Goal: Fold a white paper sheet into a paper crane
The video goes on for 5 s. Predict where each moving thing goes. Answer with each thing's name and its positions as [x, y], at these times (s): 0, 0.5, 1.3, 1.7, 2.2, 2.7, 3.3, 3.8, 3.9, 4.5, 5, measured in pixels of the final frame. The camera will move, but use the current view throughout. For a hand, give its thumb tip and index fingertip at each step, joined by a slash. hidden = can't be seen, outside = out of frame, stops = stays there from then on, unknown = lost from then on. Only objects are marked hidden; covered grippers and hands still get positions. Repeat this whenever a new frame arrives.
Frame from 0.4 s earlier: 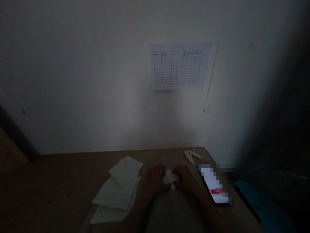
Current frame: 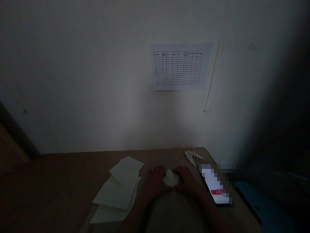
small folded white paper: [170, 178] [171, 179] [170, 179] [172, 179] [176, 167] [173, 174] [172, 178] [172, 179] [172, 179] [170, 179] [169, 178]
left hand: [171, 189]/[166, 169] [167, 180]/[166, 169] [168, 184]/[168, 169] [169, 183]/[168, 167] [167, 180]/[165, 165] [168, 180]/[169, 170] [169, 179]/[169, 170] [167, 180]/[168, 174] [166, 179]/[168, 175] [169, 187]/[168, 173] [169, 192]/[168, 170]
right hand: [177, 189]/[173, 173] [176, 178]/[173, 172] [177, 179]/[171, 173] [175, 174]/[174, 173] [179, 169]/[178, 170] [176, 173]/[174, 174] [180, 175]/[175, 171] [182, 177]/[174, 172] [182, 177]/[174, 173] [177, 176]/[173, 176] [176, 175]/[173, 174]

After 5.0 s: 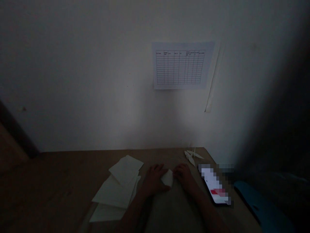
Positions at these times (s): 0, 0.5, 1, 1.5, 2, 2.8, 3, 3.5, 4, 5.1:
right hand: [175, 174]/[172, 174] [177, 175]/[176, 176] [179, 179]/[178, 177] [177, 181]/[178, 179] [179, 187]/[179, 180] [176, 178]/[175, 177] [176, 177]/[174, 177] [177, 178]/[175, 177] [176, 178]/[175, 177] [178, 175]/[177, 174]

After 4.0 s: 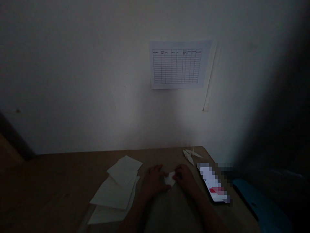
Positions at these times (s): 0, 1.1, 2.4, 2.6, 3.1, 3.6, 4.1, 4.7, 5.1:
right hand: [175, 177]/[175, 177] [177, 174]/[176, 174] [177, 173]/[176, 173] [177, 173]/[176, 173] [175, 185]/[176, 173] [177, 175]/[176, 173] [178, 171]/[176, 172] [179, 177]/[176, 173] [176, 185]/[176, 172]

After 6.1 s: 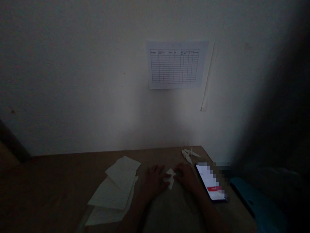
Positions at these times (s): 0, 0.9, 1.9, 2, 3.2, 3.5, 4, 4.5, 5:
left hand: [168, 184]/[170, 176] [168, 181]/[165, 172] [163, 183]/[164, 177] [163, 182]/[164, 178] [162, 178]/[163, 175] stops
right hand: [177, 177]/[175, 172] [174, 180]/[172, 174] [174, 179]/[171, 178] [175, 178]/[172, 178] [171, 184]/[168, 176] stops

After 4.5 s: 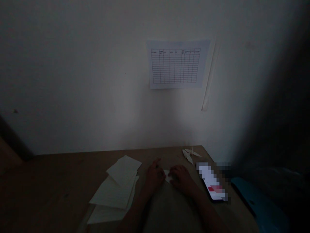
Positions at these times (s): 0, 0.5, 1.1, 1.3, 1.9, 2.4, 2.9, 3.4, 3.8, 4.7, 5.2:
right hand: [173, 183]/[169, 176] [173, 182]/[169, 176] [173, 183]/[169, 176] [173, 183]/[169, 176] [173, 182]/[169, 176] [170, 181]/[169, 176] [172, 183]/[169, 176] [169, 180]/[168, 175] [172, 182]/[167, 175] [179, 188]/[169, 175] [175, 180]/[170, 180]

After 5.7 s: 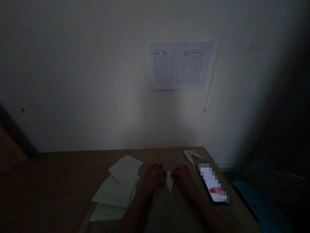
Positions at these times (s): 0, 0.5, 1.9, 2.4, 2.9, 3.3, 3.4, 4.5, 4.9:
left hand: [163, 179]/[166, 175] [167, 191]/[166, 176] [165, 184]/[167, 171] [164, 183]/[166, 170] [162, 182]/[167, 171] [162, 182]/[167, 173] [162, 182]/[167, 171] [164, 180]/[166, 176] [164, 180]/[165, 179]
right hand: [174, 176]/[171, 176] [175, 185]/[170, 177] [175, 180]/[171, 172] stops

